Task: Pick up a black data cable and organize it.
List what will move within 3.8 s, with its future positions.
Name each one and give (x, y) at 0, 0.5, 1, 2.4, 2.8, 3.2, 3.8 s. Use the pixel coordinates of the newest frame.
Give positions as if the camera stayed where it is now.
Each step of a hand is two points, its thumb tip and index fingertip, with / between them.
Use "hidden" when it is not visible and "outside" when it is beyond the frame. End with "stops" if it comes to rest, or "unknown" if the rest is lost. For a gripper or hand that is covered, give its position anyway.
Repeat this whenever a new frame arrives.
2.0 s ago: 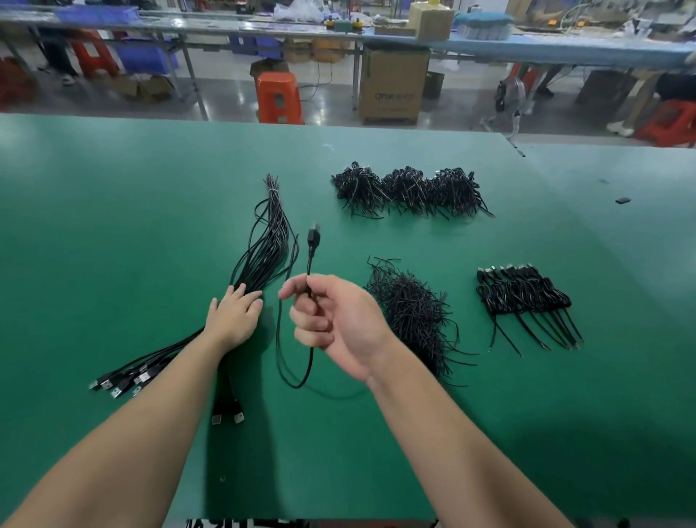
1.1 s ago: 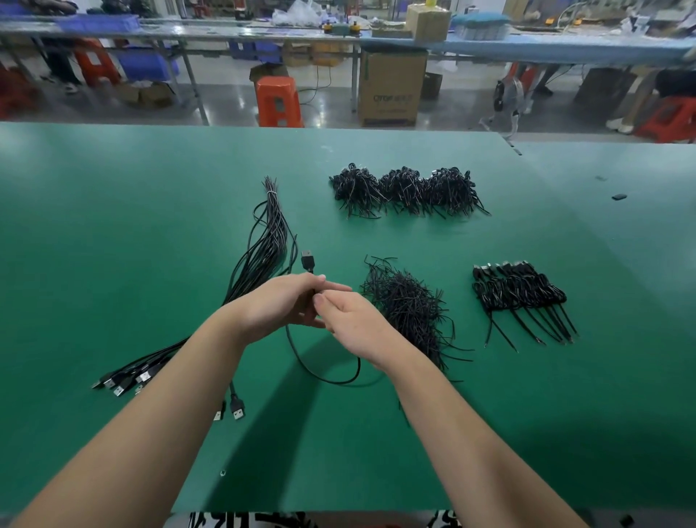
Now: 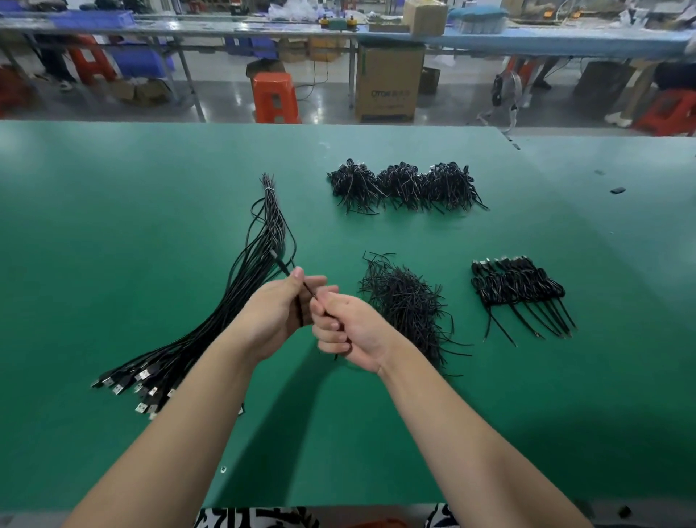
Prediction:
black USB data cable: (303, 298) (294, 307) (297, 316) (285, 301) (293, 306) (305, 317) (306, 311)
left hand: (301, 271)/(329, 286) (298, 283)/(309, 322) (296, 319)/(286, 341) (274, 266)/(301, 276) (295, 266)/(310, 279) (318, 289)/(333, 310) (314, 297)/(297, 320)
right hand: (316, 289)/(319, 309) (308, 302)/(311, 319) (306, 315)/(307, 331) (306, 318)/(305, 337) (293, 324)/(293, 315) (295, 335)/(301, 327) (316, 324)/(320, 330)

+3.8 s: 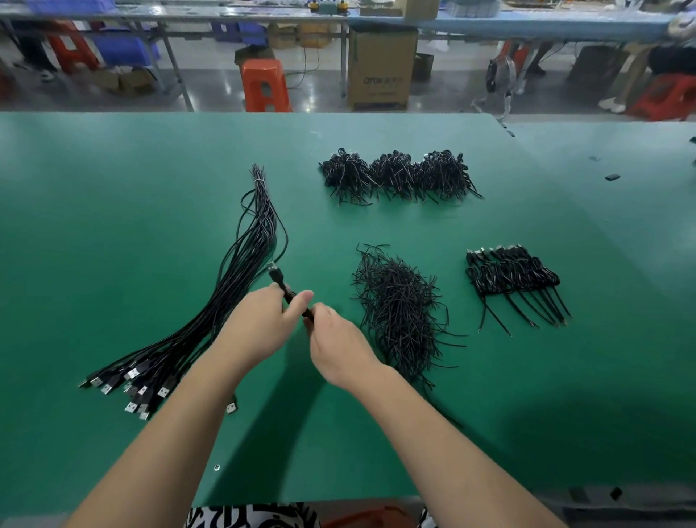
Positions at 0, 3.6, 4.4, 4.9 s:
black USB data cable: (298, 305) (313, 311) (302, 308) (299, 311)
black twist tie: hidden (316, 256) (308, 307) (300, 316)
left hand: (305, 290)/(289, 314) (303, 269)/(306, 263) (292, 314)/(295, 313) (286, 327)/(285, 326)

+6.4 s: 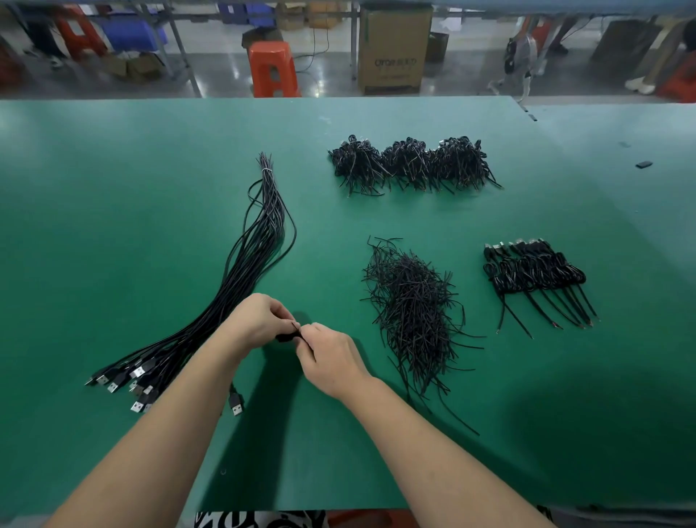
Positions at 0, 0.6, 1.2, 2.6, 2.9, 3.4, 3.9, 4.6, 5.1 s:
black USB data cable: (291, 334) (299, 335) (299, 335) (316, 317) (318, 323) (317, 300) (332, 313) (333, 319) (324, 304)
black twist tie: (296, 326) hidden hidden (309, 311) (308, 309) (306, 305) hidden hidden (319, 303)
left hand: (296, 327)/(293, 330) (296, 323)/(297, 330) (293, 326)/(296, 329) (303, 310)/(303, 305) (305, 318)/(301, 316) (301, 305)/(300, 313) (314, 304)/(315, 306) stops
right hand: (299, 336)/(305, 347) (300, 335)/(307, 344) (301, 339)/(305, 340) (311, 305)/(301, 313) (311, 310)/(303, 318) (305, 315)/(301, 300) (324, 295)/(316, 293) (324, 297)/(328, 295) (325, 300)/(322, 296)

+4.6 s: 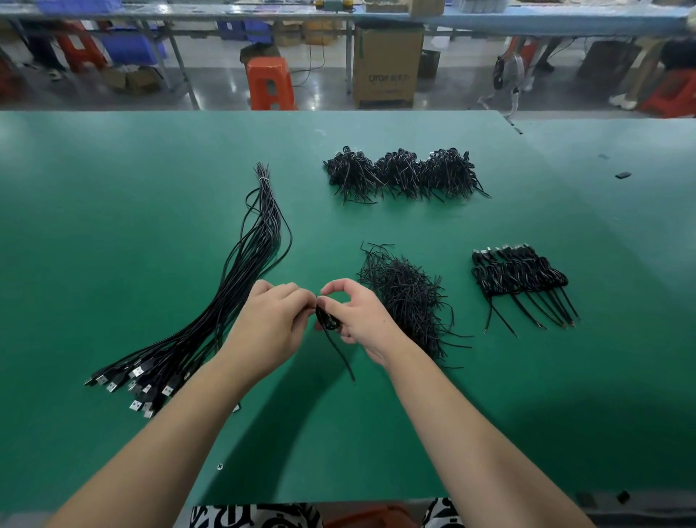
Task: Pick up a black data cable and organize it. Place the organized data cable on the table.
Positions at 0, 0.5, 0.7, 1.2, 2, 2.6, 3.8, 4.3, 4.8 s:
black USB data cable: (327, 318) (318, 303) (327, 312) (323, 308) (321, 316) (325, 314) (474, 285) (476, 274) (476, 281)
left hand: (308, 307)/(310, 309) (309, 304)/(309, 308) (311, 306)/(313, 308) (311, 303)/(313, 308) (296, 305)/(303, 308) (319, 312)/(304, 295) (278, 314)/(273, 302) stops
right hand: (318, 297)/(322, 296) (320, 300)/(317, 296) (321, 294)/(321, 295) (328, 290)/(317, 292) (318, 294)/(307, 316) (322, 305)/(307, 313) (465, 282)/(484, 283) (468, 277)/(490, 276) (354, 273)/(355, 277)

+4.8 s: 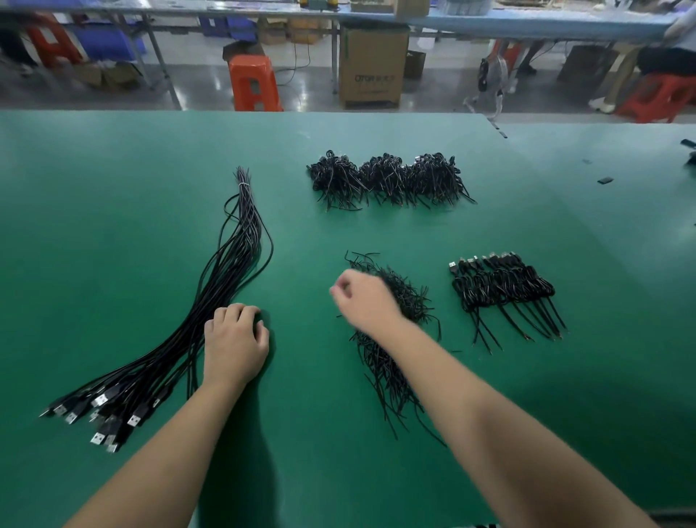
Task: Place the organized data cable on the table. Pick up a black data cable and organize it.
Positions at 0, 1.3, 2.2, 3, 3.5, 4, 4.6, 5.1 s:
black USB data cable: hidden (266, 305) (268, 311) (299, 366) (291, 410) (293, 414) (295, 358) (301, 317)
left hand: (257, 327)/(252, 317) (266, 311)/(272, 309) (290, 335)/(288, 329) (302, 360)/(287, 384) (289, 279)/(321, 286) (292, 280)/(325, 291) (293, 304)/(312, 343) (288, 289)/(303, 279)
right hand: (337, 287)/(338, 291) (287, 357)/(303, 317) (317, 323)/(308, 325) (343, 251)/(326, 264) (303, 293)/(290, 317) (299, 302)/(291, 328) (305, 310)/(312, 328) (300, 299)/(307, 322)

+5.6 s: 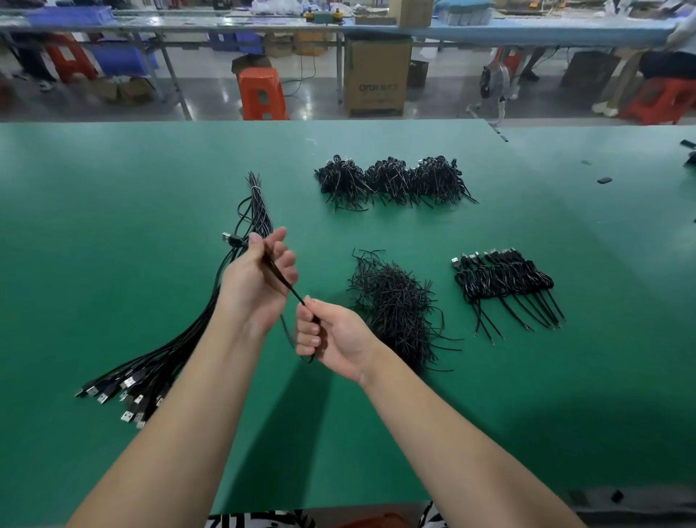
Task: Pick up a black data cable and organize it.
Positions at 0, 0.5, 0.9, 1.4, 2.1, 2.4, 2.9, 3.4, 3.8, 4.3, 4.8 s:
black USB data cable: (288, 285) (298, 309) (273, 280) (279, 316) (289, 292) (289, 302) (298, 319) (302, 330) (301, 331) (305, 310) (293, 315)
left hand: (260, 233)/(288, 234) (296, 305)/(296, 327) (263, 251)/(286, 250) (295, 309)/(301, 334) (289, 263)/(314, 268) (297, 270)/(315, 280) (312, 293)/(329, 312) (322, 304)/(326, 332) (312, 306)/(318, 335) (298, 295)/(293, 322) (300, 307)/(296, 317)
right hand: (302, 298)/(309, 318) (306, 288)/(311, 304) (296, 301)/(302, 320) (312, 295)/(314, 308) (310, 316)/(309, 335) (297, 333)/(288, 340) (283, 340)/(286, 324) (288, 351)/(299, 339) (286, 350)/(305, 343) (299, 326)/(312, 322) (298, 334)/(297, 326)

